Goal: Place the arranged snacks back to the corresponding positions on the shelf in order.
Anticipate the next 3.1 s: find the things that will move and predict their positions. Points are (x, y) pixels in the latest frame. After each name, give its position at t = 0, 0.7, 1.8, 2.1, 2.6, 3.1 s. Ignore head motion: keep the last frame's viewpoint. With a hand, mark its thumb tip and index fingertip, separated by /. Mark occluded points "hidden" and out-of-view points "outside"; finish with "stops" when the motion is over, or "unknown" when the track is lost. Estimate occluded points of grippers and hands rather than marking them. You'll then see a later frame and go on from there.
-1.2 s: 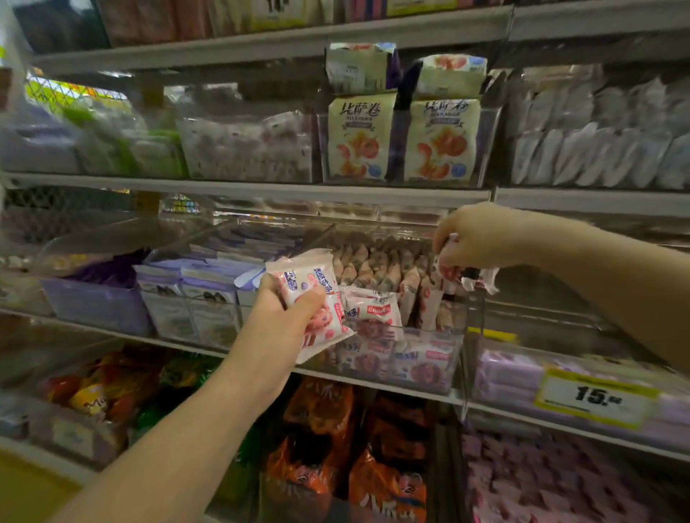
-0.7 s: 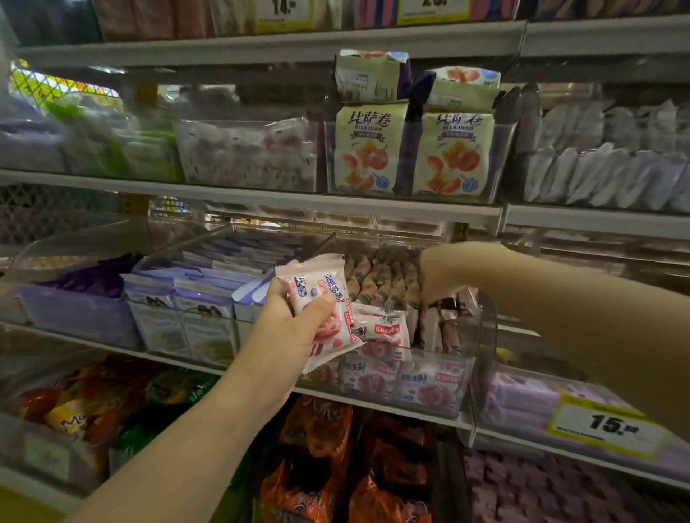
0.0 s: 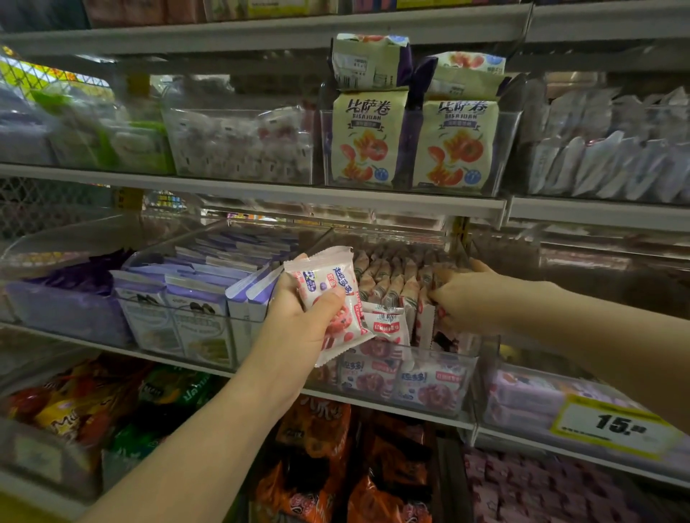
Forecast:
pink and white snack packet: (330, 302) (439, 267) (432, 324) (429, 326) (429, 332) (424, 334)
left hand: (339, 287)/(333, 273) (432, 241)/(420, 238) (344, 342)/(383, 306) (339, 341)/(379, 305) (355, 342)/(389, 303) (387, 347)/(398, 294)
right hand: (439, 318)/(433, 308) (450, 279)/(431, 221) (424, 327)/(401, 294) (416, 333)/(393, 290) (420, 336)/(407, 290) (405, 365)/(408, 295)

